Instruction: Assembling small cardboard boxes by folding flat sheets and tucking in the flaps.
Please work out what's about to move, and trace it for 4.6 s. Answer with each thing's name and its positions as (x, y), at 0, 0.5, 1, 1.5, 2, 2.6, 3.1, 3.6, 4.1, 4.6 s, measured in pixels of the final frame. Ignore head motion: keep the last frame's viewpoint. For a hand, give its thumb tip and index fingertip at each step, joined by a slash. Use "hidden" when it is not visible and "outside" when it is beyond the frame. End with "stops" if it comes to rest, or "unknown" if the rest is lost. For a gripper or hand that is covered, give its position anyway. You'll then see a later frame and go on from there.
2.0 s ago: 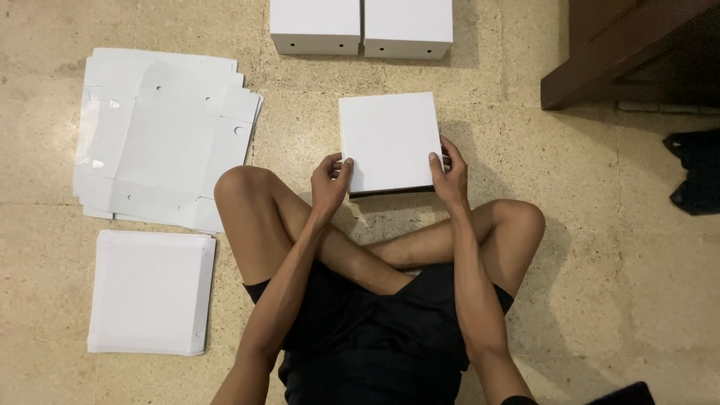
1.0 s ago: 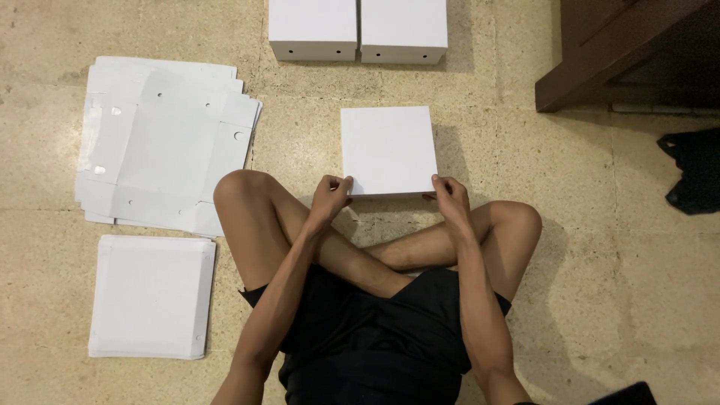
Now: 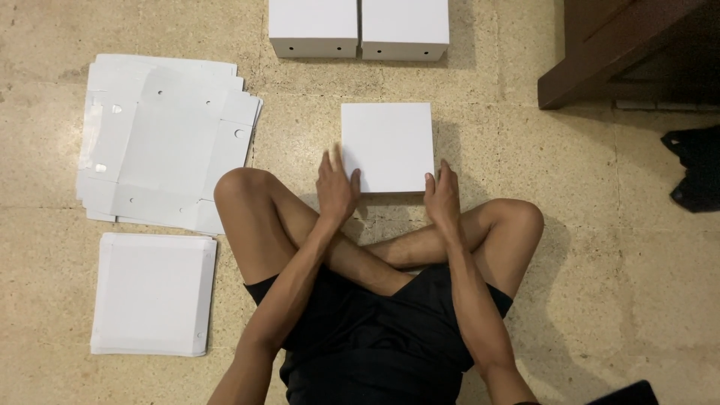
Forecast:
left hand: (356, 170)/(338, 149) (384, 137)/(376, 111) (377, 132)/(366, 107) (381, 133)/(368, 112) (369, 128)/(368, 113) (376, 134)/(365, 110) (364, 137)/(364, 113) (354, 131)/(342, 131) (360, 143)/(342, 135) (376, 154)/(378, 141)
right hand: (429, 174)/(440, 163) (389, 159)/(405, 132) (364, 140)/(364, 109) (403, 129)/(420, 106) (375, 160)/(388, 130) (384, 121)/(398, 97) (418, 160)/(438, 142) (423, 164)/(425, 163) (412, 177)/(434, 162) (385, 188)/(420, 145)

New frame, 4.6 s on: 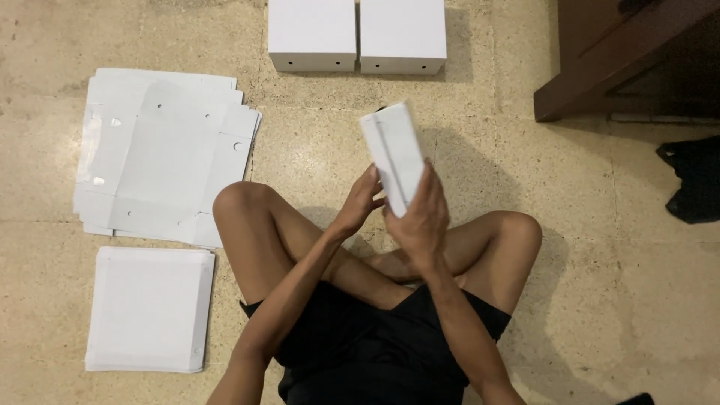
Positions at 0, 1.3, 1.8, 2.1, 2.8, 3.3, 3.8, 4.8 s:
white cardboard box: (394, 158) (378, 164) (378, 163) (390, 159) (390, 162) (464, 170) (464, 170) (474, 139)
left hand: (378, 170)/(379, 155) (356, 163)/(343, 169) (348, 163)/(333, 172) (354, 173)/(351, 175) (394, 196)/(374, 173) (391, 188)/(398, 177) (408, 213)/(409, 192) (383, 187)/(382, 174)
right hand: (387, 204)/(422, 162) (382, 135)/(390, 115) (441, 188)/(437, 187) (415, 186)/(428, 181) (405, 222)/(437, 190) (449, 204)/(449, 177) (434, 214)/(446, 179) (426, 166)/(447, 146)

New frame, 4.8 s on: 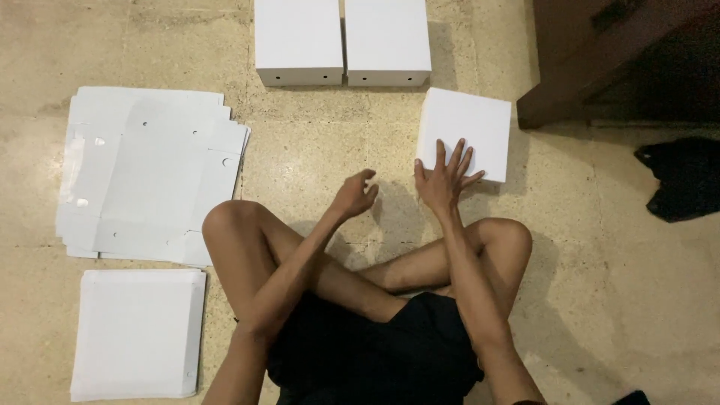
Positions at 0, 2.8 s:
white cardboard box: (465, 135) (401, 50)
white cardboard box: (299, 39) (237, 16)
white cardboard box: (387, 40) (318, 38)
left hand: (375, 187)/(372, 173) (282, 56)/(277, 21)
right hand: (417, 163)/(438, 143) (387, 43)/(416, 28)

